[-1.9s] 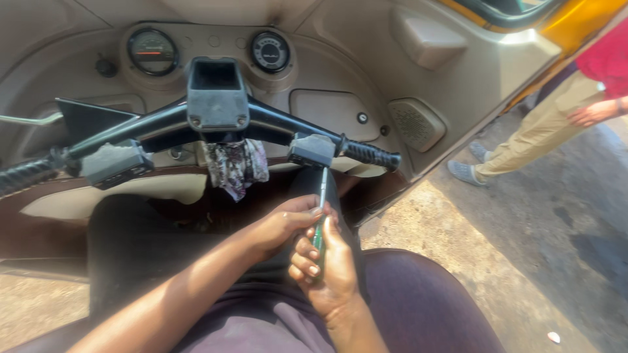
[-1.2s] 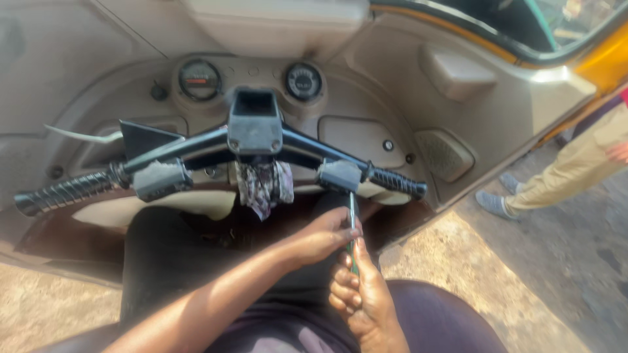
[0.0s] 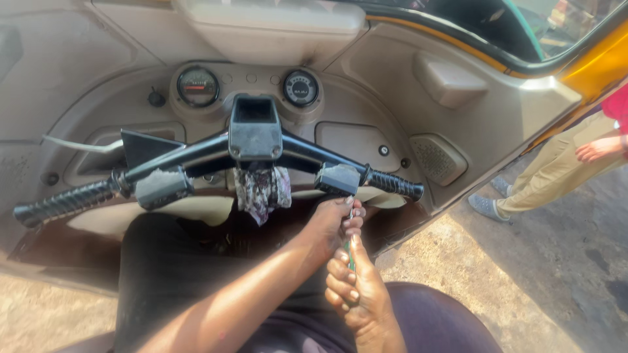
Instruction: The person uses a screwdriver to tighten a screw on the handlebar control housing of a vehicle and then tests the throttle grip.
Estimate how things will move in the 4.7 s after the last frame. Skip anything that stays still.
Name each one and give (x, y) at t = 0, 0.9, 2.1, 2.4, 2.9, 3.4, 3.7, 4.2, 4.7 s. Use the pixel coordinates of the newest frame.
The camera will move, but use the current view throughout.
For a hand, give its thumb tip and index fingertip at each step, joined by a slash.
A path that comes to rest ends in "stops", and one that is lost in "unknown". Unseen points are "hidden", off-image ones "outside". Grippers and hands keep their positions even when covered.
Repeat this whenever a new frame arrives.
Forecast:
green-handled screwdriver: (352, 250) (356, 253) (347, 256) (342, 254) (348, 255) (352, 254) (350, 260) (355, 264) (350, 254)
left hand: (355, 203)/(358, 207) (359, 212)/(360, 233) (356, 218)/(373, 238) (347, 233)/(357, 254) (353, 223)/(360, 234) (355, 218)/(365, 228) (357, 220)/(363, 227) (358, 217)/(365, 229) (354, 212)/(358, 221)
right hand: (360, 237)/(345, 260) (354, 249)/(342, 267) (356, 260)/(338, 274) (344, 249)/(327, 262) (351, 256)/(337, 276) (350, 251)/(336, 268) (359, 257)/(339, 272) (368, 262)/(347, 277) (359, 254)/(339, 268)

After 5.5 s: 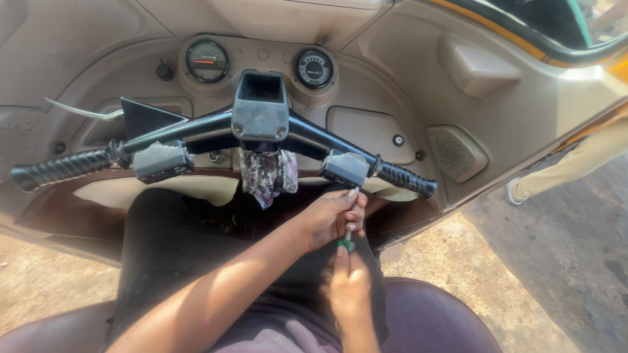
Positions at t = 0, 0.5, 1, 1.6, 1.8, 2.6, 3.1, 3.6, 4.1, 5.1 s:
green-handled screwdriver: (346, 243) (345, 242) (342, 242) (335, 244) (332, 253) (329, 244) (331, 246) (331, 248) (343, 248) (335, 249)
left hand: (356, 189)/(360, 204) (361, 187)/(364, 200) (361, 186)/(365, 199) (360, 230)/(360, 254) (352, 241)/(353, 262) (347, 228)/(348, 248) (347, 214)/(352, 224) (347, 196)/(353, 209) (349, 197)/(355, 209) (350, 191)/(360, 203)
right hand: (342, 247)/(331, 256) (341, 254)/(330, 258) (338, 266)/(323, 264) (330, 257)/(323, 251) (333, 259)/(328, 251) (305, 269)/(308, 258) (321, 270)/(315, 266) (322, 271)/(313, 265) (329, 264)/(326, 261) (330, 272)/(316, 256)

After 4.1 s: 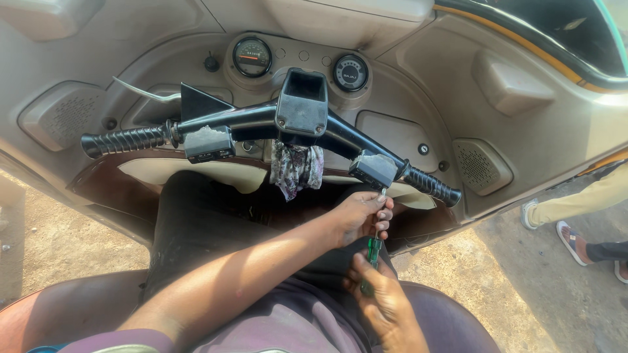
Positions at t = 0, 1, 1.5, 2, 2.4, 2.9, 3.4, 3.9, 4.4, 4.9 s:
green-handled screwdriver: (375, 242) (369, 242) (365, 233) (370, 236) (382, 238) (381, 238) (387, 245) (378, 235) (377, 235) (385, 237)
left hand: (385, 195)/(390, 207) (385, 190)/(394, 202) (382, 213)/(383, 217) (383, 205)/(384, 210) (394, 213)/(394, 218) (393, 211)/(393, 217) (400, 226)/(396, 233) (394, 218)/(389, 225) (392, 208)/(389, 218) (395, 207)/(393, 215)
right hand: (360, 256)/(356, 254) (366, 261)/(350, 246) (342, 247)/(349, 234) (364, 266)/(349, 246) (356, 254)/(363, 252) (373, 264)/(361, 249) (369, 243)/(367, 247) (362, 263)/(357, 249) (376, 259)/(357, 245) (378, 242)/(364, 247)

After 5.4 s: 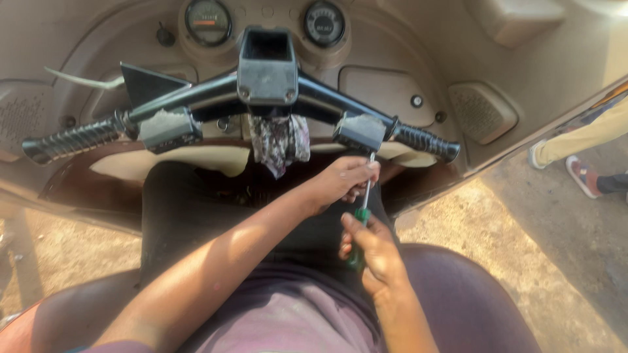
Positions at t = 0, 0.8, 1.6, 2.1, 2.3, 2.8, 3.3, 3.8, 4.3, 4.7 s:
green-handled screwdriver: (363, 213) (351, 207) (355, 208) (363, 214) (362, 212) (350, 206) (362, 211) (357, 208) (366, 211) (349, 206)
left hand: (374, 169)/(372, 183) (372, 160)/(371, 176) (374, 162)/(371, 175) (373, 164)/(373, 181) (373, 161)/(371, 178) (375, 160)/(368, 179) (371, 156)/(369, 177) (368, 163)/(363, 178) stops
right hand: (344, 218)/(346, 219) (349, 233)/(330, 220) (361, 229)/(331, 231) (341, 229)/(341, 232) (364, 214)/(340, 222) (357, 226)/(337, 221) (370, 215)/(356, 217) (371, 213)/(350, 215) (377, 226)/(353, 220) (363, 220)/(329, 212)

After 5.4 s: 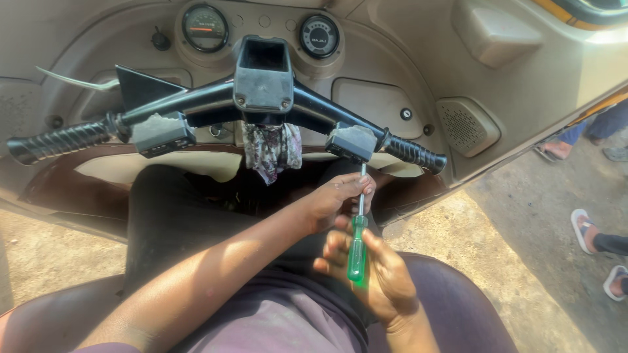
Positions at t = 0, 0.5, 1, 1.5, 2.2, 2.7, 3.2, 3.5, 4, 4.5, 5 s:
green-handled screwdriver: (360, 222) (369, 215) (364, 230) (361, 224) (364, 224) (365, 222) (360, 219) (357, 223) (339, 215) (343, 220) (346, 219)
left hand: (367, 180)/(364, 194) (369, 177)/(369, 195) (353, 160)/(366, 143) (348, 159)/(359, 140) (344, 157)/(357, 138) (344, 157)/(359, 137) (343, 167)/(354, 154) (364, 193)/(354, 206) (361, 183)/(351, 203) (362, 182)/(356, 200) (358, 177)/(367, 192)
right hand: (368, 231)/(339, 227) (361, 228)/(357, 227) (364, 234)/(348, 245) (359, 227)/(343, 244) (360, 228)/(347, 245) (360, 227)/(347, 242) (367, 221)/(342, 234) (353, 226)/(338, 234) (342, 242)/(318, 239) (322, 237)/(321, 245) (334, 244)/(328, 235)

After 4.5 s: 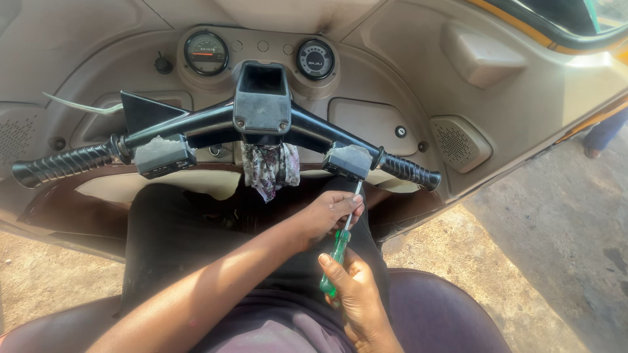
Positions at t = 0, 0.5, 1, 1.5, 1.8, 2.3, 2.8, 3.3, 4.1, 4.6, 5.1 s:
green-handled screwdriver: (343, 236) (346, 236) (357, 239) (358, 241) (356, 241) (353, 239) (345, 240) (342, 241) (345, 239) (356, 244) (363, 242)
left hand: (361, 199)/(356, 216) (358, 194)/(366, 209) (363, 197)/(366, 207) (363, 179)/(366, 189) (362, 179)/(367, 187) (358, 177)/(362, 185) (361, 199)/(361, 213) (357, 197)/(357, 211) (360, 187)/(361, 204) stops
right hand: (323, 254)/(322, 261) (335, 261)/(329, 252) (354, 266)/(338, 254) (352, 263)/(340, 251) (352, 266)/(346, 254) (360, 265)/(338, 255) (334, 265)/(328, 263) (339, 269)/(325, 262) (348, 278)/(324, 265) (368, 261)/(325, 255) (375, 240)/(350, 263)

